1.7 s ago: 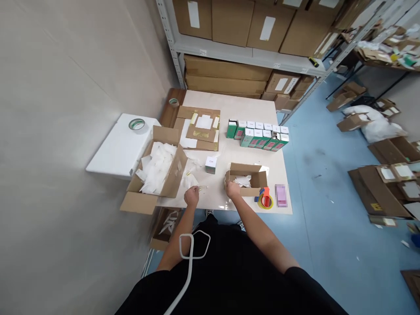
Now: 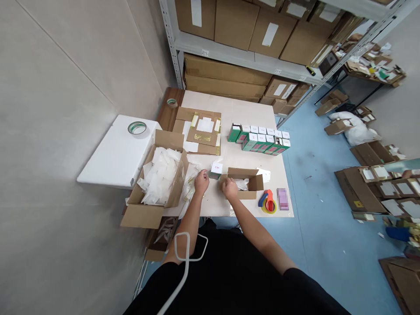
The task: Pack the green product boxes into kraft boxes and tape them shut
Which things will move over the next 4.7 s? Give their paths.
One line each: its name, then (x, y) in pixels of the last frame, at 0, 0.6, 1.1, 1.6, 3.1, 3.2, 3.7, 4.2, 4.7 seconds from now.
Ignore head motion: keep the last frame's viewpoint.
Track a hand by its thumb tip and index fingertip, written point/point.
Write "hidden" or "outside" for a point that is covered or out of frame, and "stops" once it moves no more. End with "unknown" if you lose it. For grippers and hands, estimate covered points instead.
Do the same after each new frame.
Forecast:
small kraft shipping box: (241, 184) (242, 186) (242, 186) (242, 186) (216, 197) (209, 199) (199, 207) (196, 207) (212, 195)
green product box: (216, 170) (208, 170) (224, 169) (243, 181) (215, 200) (208, 203) (200, 207) (199, 206) (213, 196)
white packing paper piece: hidden hidden hidden hidden hidden hidden hidden (173, 175) (207, 170)
left hand: (206, 176)/(207, 171) (205, 172)/(199, 163) (212, 169)/(207, 161) (236, 182)/(228, 171) (218, 211)/(217, 210) (211, 213)/(211, 213) (199, 221)/(200, 223) (197, 221)/(199, 222) (212, 209)/(213, 210)
right hand: (225, 182)/(224, 179) (213, 169)/(209, 168) (235, 171)/(239, 166) (257, 182)/(261, 174) (222, 197)/(214, 187) (210, 196)/(201, 186) (163, 185)/(161, 174) (161, 183)/(157, 181) (218, 180)/(214, 176)

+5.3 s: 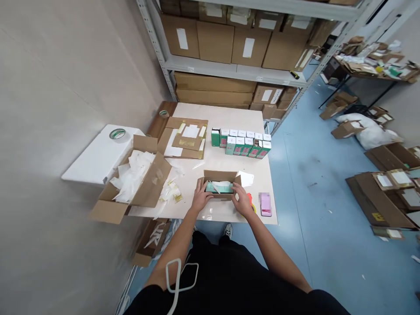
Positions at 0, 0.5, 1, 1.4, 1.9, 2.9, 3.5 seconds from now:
left hand: (212, 196)/(212, 196) (198, 196)/(193, 190) (200, 201)/(205, 190) (196, 197)/(205, 190) (202, 189)/(200, 182) (212, 196)/(210, 182) (209, 196)/(211, 183)
right hand: (233, 195)/(229, 188) (234, 202)/(237, 191) (231, 208)/(226, 193) (232, 206)/(227, 193) (229, 194)/(232, 190) (246, 199)/(247, 199) (239, 205)/(243, 204)

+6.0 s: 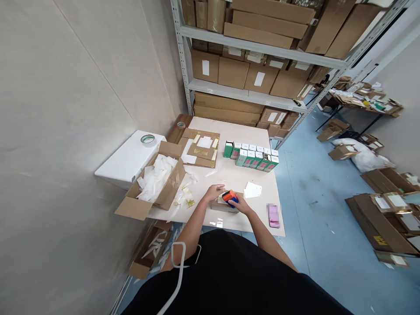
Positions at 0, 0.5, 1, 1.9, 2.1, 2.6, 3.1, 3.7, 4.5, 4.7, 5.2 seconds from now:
orange and blue tape dispenser: hidden (230, 198) (232, 197) (238, 198) (237, 197) (232, 197) (231, 198) (231, 197) (240, 200) (243, 200) (257, 203)
left hand: (226, 191)/(225, 187) (228, 195)/(226, 191) (224, 188)/(220, 187) (212, 184)/(210, 183) (210, 184)/(209, 184) (207, 191)/(207, 191) unknown

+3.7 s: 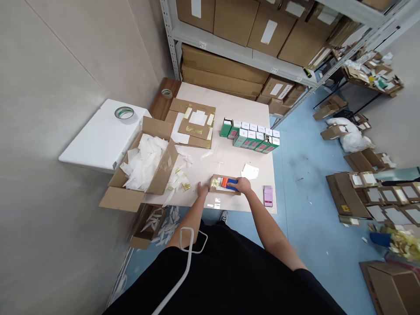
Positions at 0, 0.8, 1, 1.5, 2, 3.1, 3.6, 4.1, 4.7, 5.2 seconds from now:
small kraft shipping box: (224, 186) (227, 185) (227, 183) (226, 184) (216, 182) (228, 184) (226, 183) (227, 184) (212, 179) (219, 183)
orange and blue tape dispenser: (230, 183) (239, 185) (241, 184) (255, 187) (238, 185) (241, 184) (247, 189) (262, 195) (225, 183) (225, 182)
left hand: (207, 182)/(202, 180) (212, 179)/(213, 177) (213, 179)/(212, 177) (212, 179)/(211, 177) (201, 175)/(201, 176) (219, 174)/(219, 172) (218, 172)/(219, 172) (218, 174)/(220, 174) (199, 165)/(198, 164) unknown
right hand: (227, 184)/(235, 185) (235, 185)/(244, 185) (239, 185)/(248, 186) (252, 188)/(261, 190) (235, 183)/(243, 188) (235, 181)/(244, 184) (247, 188)/(255, 192) (257, 191)/(265, 194) (224, 181)/(231, 187) (221, 182)/(230, 181)

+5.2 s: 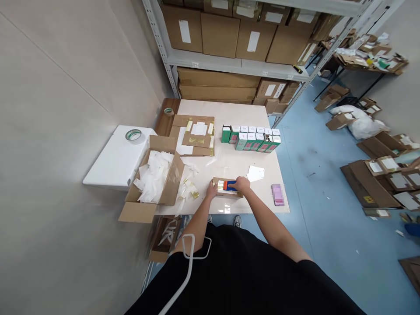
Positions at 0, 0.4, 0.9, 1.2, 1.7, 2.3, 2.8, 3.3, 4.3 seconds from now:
orange and blue tape dispenser: (231, 186) (236, 186) (253, 189) (260, 191) (258, 194) (237, 187) (222, 179) (241, 180) (256, 189)
right hand: (227, 186)/(236, 184) (235, 188)/(244, 185) (251, 189)/(259, 189) (259, 192)/(267, 192) (257, 194)/(265, 196) (237, 186)/(245, 189) (221, 180)/(231, 179) (240, 180)/(249, 181) (259, 192)/(261, 192)

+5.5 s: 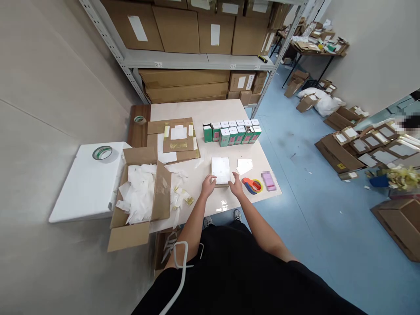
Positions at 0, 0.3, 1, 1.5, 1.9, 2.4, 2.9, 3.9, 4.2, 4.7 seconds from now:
white shipping label: (245, 165) (245, 165) (245, 165) (245, 164) (249, 161) (254, 158) (259, 152) (246, 148) (240, 143) (242, 143)
left hand: (214, 180)/(216, 177) (216, 179)/(218, 174) (227, 176)/(216, 172) (227, 177)/(215, 172) (228, 172)/(221, 168) (248, 160)/(245, 160) (246, 152)/(241, 155) (247, 153)/(243, 155) (244, 148)/(240, 150) (247, 148)/(242, 150)
right hand: (231, 182)/(234, 171) (234, 179)/(237, 167) (247, 166)/(251, 164) (250, 165)/(250, 166) (253, 160)/(257, 164) (262, 156)/(264, 160) (268, 151)/(270, 156) (256, 149)/(253, 150) (252, 153)/(250, 154) (252, 153)/(251, 155)

